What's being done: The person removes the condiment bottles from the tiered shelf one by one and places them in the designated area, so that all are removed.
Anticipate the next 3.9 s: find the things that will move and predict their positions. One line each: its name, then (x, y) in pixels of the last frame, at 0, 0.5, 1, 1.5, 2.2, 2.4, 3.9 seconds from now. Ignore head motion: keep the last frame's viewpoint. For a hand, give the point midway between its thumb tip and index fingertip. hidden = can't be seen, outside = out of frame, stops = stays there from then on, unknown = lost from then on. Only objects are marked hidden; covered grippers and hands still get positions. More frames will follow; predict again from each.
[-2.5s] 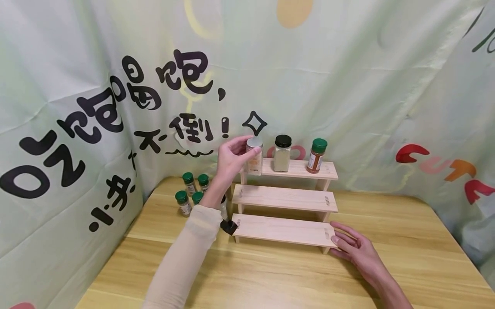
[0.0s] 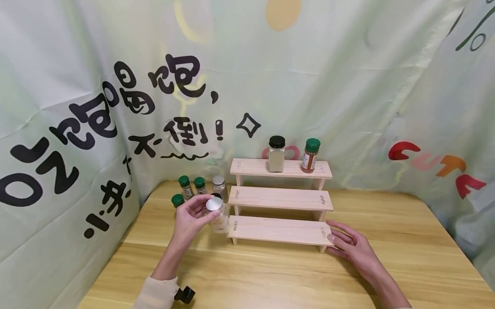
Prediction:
silver-lidded glass spice jar: (217, 215) (211, 225) (214, 231) (214, 233) (214, 233) stops
left hand: (218, 206) (214, 215) (216, 222) (217, 224) (215, 222) (215, 220) (243, 204)

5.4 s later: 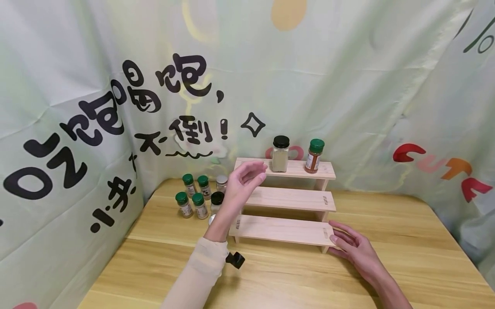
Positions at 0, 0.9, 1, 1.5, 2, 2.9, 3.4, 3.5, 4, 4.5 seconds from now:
black-lidded jar of pale powder: (280, 154) (280, 154) (280, 154) (280, 154) (279, 156) (271, 167) (262, 180) (259, 183) (247, 196) (232, 202)
left hand: (268, 169) (280, 144) (281, 143) (286, 141) (287, 143) (275, 153) (265, 167) (262, 170) (248, 182) (231, 191)

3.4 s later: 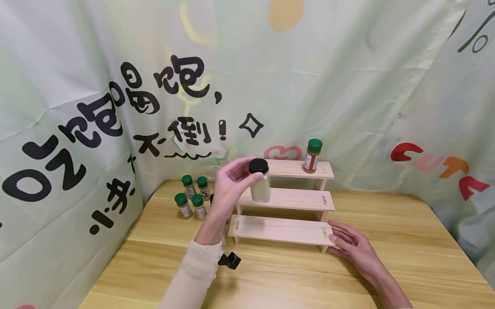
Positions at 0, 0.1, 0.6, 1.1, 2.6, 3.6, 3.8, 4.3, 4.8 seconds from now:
black-lidded jar of pale powder: (260, 180) (257, 183) (245, 196) (230, 202) (191, 219) (194, 229) stops
left hand: (263, 167) (260, 170) (247, 182) (230, 191) (190, 211) (194, 222) (194, 222) (194, 222) (193, 217)

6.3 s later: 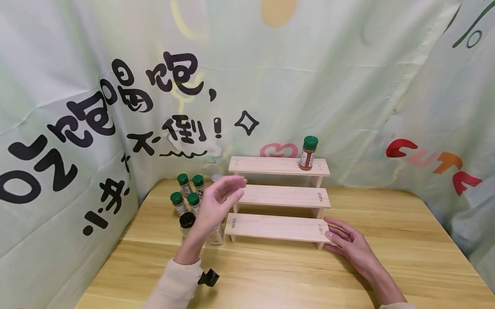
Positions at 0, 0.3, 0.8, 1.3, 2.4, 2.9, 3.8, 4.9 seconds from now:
green-capped bottle of red spice: (308, 153) (308, 153) (308, 153) (308, 153) (308, 153) (307, 153) (299, 156) (274, 178)
left hand: (246, 187) (262, 181) (276, 169) (286, 154) (311, 141) (315, 142) (307, 145) (280, 167)

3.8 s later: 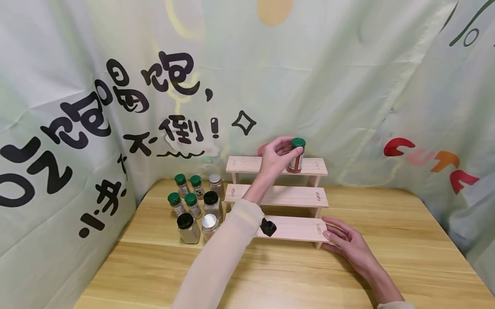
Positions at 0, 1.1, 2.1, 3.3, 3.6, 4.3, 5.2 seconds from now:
green-capped bottle of red spice: (296, 155) (271, 178) (244, 201) (216, 215) (206, 216) (168, 204) (168, 226)
left hand: (304, 144) (277, 167) (247, 191) (217, 207) (204, 208) (167, 197) (167, 220)

